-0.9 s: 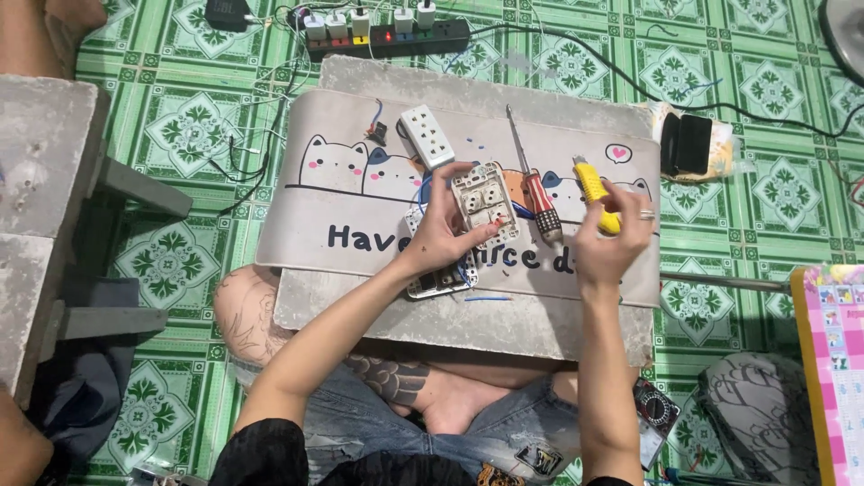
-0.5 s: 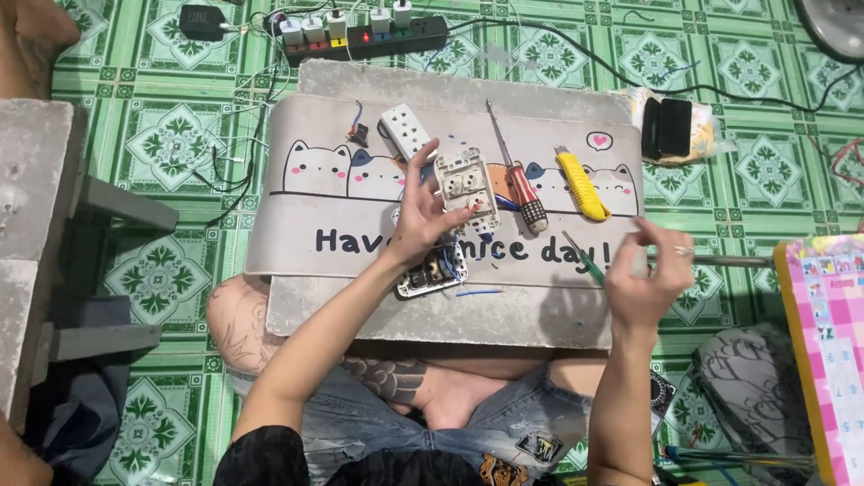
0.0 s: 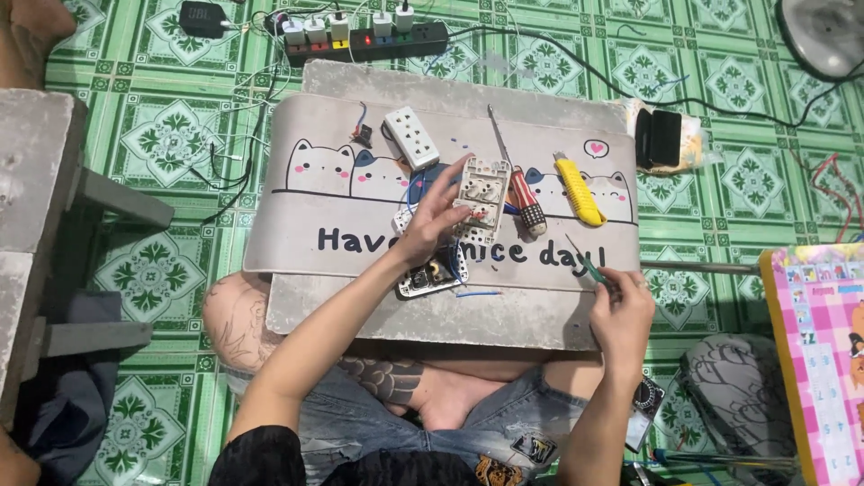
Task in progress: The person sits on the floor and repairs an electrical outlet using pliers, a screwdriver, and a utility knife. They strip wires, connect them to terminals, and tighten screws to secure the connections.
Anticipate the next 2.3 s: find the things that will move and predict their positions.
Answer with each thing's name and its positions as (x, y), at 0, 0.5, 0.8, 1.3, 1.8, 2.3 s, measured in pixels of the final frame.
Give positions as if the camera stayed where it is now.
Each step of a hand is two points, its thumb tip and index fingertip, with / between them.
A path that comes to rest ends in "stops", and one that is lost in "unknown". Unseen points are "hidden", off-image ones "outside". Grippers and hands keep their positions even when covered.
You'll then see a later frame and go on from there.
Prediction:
small green screwdriver: (593, 269) (538, 279) (520, 274) (505, 272) (509, 268) (510, 258)
left hand: (473, 214)/(473, 159) (472, 218)/(477, 162) (471, 218)/(475, 171) (478, 227)/(468, 177) (490, 240)/(469, 186) (494, 235)/(480, 180)
right hand: (600, 286)/(598, 273) (533, 286)/(539, 275) (517, 274)/(520, 268) (506, 274)/(507, 270) (511, 266)/(508, 265) (509, 260)/(506, 248)

